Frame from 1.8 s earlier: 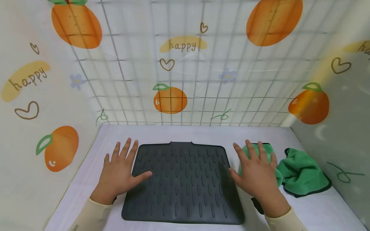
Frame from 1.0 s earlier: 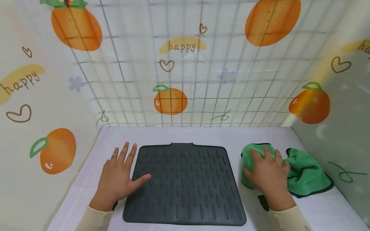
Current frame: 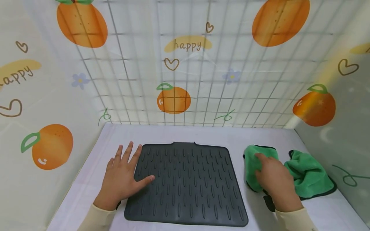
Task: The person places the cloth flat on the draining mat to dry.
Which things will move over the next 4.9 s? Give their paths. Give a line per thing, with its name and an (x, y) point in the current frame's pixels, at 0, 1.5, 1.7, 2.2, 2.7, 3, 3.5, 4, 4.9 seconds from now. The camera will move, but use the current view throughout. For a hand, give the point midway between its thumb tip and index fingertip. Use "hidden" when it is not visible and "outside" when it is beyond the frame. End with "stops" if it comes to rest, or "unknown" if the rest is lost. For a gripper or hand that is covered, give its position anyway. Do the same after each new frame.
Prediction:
green cloth with black trim: (258, 166) (231, 158) (221, 158) (202, 159) (190, 159) (187, 159) (184, 163) (185, 164) (183, 167)
right hand: (266, 161) (245, 149) (236, 148) (220, 151) (209, 153) (207, 156) (205, 160) (205, 162) (207, 169)

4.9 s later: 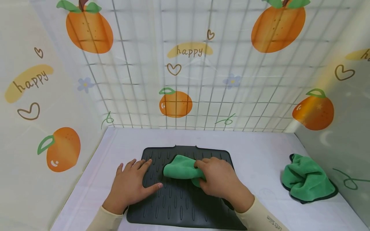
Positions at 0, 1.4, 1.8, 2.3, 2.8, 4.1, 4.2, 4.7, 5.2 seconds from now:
green cloth with black trim: (185, 169) (193, 161) (192, 167) (192, 167) (192, 168) (194, 163) (194, 164) (195, 167) (195, 167)
left hand: (169, 169) (169, 170) (169, 171) (172, 172) (180, 183) (205, 177) (205, 178) (203, 179) (201, 177)
right hand: (209, 171) (213, 151) (206, 155) (205, 159) (206, 159) (212, 155) (213, 154) (221, 160) (215, 189)

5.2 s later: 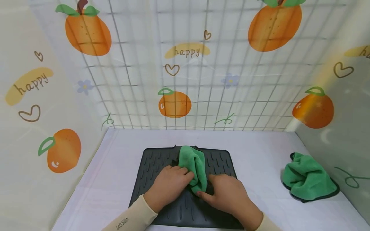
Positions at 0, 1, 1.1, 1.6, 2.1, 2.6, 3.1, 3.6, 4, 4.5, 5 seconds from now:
green cloth with black trim: (194, 167) (191, 162) (191, 162) (189, 163) (189, 163) (189, 163) (189, 163) (189, 162) (188, 161) (187, 161) (187, 164)
left hand: (200, 177) (178, 170) (176, 170) (171, 168) (171, 167) (187, 179) (193, 180) (191, 177) (193, 174) (191, 177) (187, 188)
right hand: (214, 189) (229, 176) (230, 174) (233, 170) (236, 169) (225, 178) (222, 180) (225, 178) (224, 176) stops

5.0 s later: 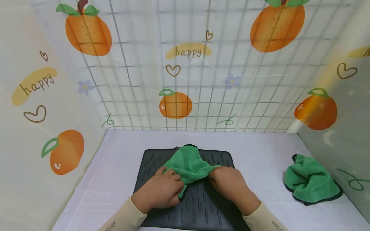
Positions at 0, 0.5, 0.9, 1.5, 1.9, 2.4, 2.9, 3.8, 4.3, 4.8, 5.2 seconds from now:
green cloth with black trim: (188, 166) (187, 166) (188, 167) (190, 170) (191, 173) (189, 177) (188, 184) (190, 189) stops
left hand: (188, 190) (194, 194) (187, 187) (181, 181) (179, 185) (166, 189) (161, 202) (166, 206) (176, 175) (182, 162) (185, 162)
right hand: (223, 179) (226, 176) (233, 174) (244, 176) (245, 182) (245, 189) (248, 204) (246, 194) (233, 175) (222, 174) (220, 174)

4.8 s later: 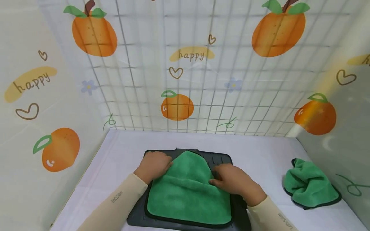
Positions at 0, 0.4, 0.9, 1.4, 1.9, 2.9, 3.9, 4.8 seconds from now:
left hand: (182, 163) (185, 163) (188, 164) (188, 167) (186, 168) (187, 157) (173, 159) (169, 156)
right hand: (222, 176) (220, 175) (218, 176) (223, 178) (221, 179) (222, 169) (227, 158) (227, 154)

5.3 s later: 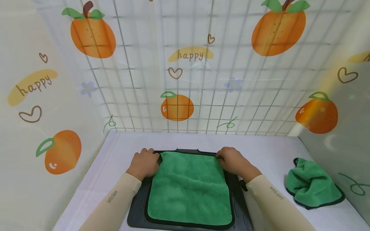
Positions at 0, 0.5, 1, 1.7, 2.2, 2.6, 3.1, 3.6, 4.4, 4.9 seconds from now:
left hand: (170, 158) (171, 164) (170, 202) (166, 214) (166, 218) (166, 183) (171, 153) (173, 156) (172, 152) (172, 148)
right hand: (228, 155) (227, 165) (229, 198) (235, 220) (236, 226) (235, 227) (233, 225) (232, 178) (233, 161) (235, 161)

